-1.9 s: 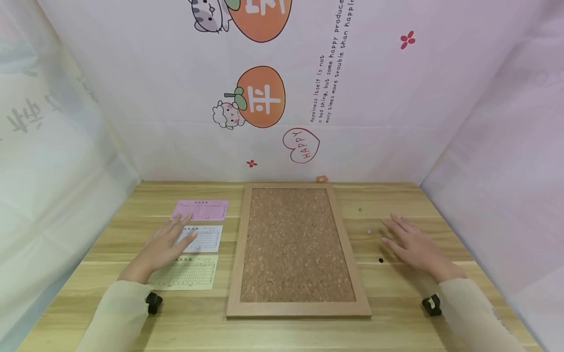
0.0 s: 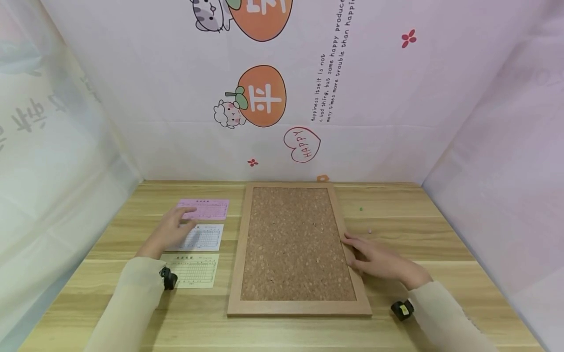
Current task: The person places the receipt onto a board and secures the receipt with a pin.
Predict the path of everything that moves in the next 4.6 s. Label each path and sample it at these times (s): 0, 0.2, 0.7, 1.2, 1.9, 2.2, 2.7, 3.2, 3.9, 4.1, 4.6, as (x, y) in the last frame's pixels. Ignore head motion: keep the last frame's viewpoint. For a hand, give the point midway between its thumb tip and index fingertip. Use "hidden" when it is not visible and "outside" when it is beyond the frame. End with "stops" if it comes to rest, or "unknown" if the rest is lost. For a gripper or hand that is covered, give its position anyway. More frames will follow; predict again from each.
left hand: (202, 214) (200, 211) (196, 206) (193, 206) (190, 211) (192, 213) (191, 212) (192, 211) (190, 211) (188, 209) (183, 206)

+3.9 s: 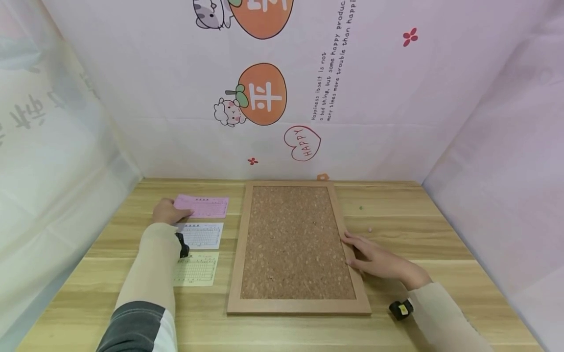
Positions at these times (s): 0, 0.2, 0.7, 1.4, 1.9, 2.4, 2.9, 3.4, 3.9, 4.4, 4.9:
pink receipt: (201, 206) (201, 206) (204, 206) (205, 202) (204, 198) (205, 196) (208, 194) (214, 193) (225, 193) (238, 194) (245, 196)
left hand: (190, 210) (188, 208) (183, 204) (182, 202) (181, 199) (184, 198) (188, 197) (194, 197) (204, 198) (216, 199) (223, 201)

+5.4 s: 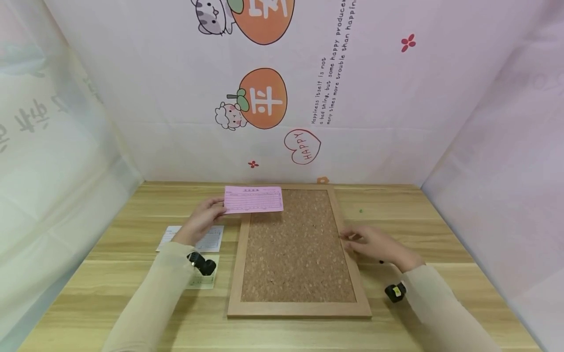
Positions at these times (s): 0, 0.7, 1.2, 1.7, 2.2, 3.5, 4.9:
pink receipt: (253, 199) (268, 201) (277, 204) (284, 206) (288, 206) (292, 210) (293, 212)
left hand: (231, 204) (246, 204) (255, 205) (261, 208) (265, 206) (270, 212) (272, 212)
right hand: (348, 239) (342, 228) (334, 220) (323, 213) stops

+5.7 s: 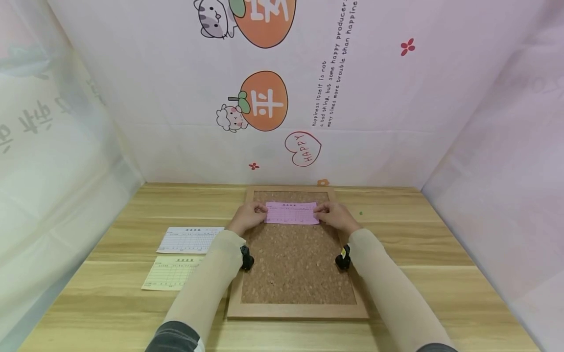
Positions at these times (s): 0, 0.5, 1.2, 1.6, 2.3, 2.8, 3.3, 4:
right hand: (320, 214) (321, 214) (321, 214) (321, 213) (322, 214) (322, 214) (321, 213) (328, 206)

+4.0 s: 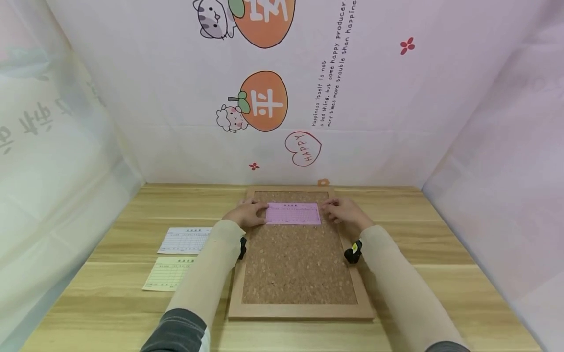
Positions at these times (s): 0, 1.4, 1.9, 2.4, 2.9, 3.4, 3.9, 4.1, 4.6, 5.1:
right hand: (329, 206) (367, 209) (368, 212) (368, 212) (367, 214) (369, 212) (371, 213) (372, 212) (372, 212) (359, 209)

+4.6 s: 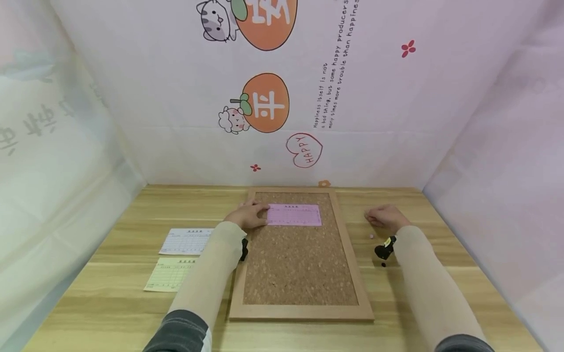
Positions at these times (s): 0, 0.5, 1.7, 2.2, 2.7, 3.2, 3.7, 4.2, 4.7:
green pushpin: (367, 215) (355, 210) (311, 207) (302, 207) (295, 207) stops
right hand: (373, 214) (360, 210) (317, 204) (308, 206) (301, 203) stops

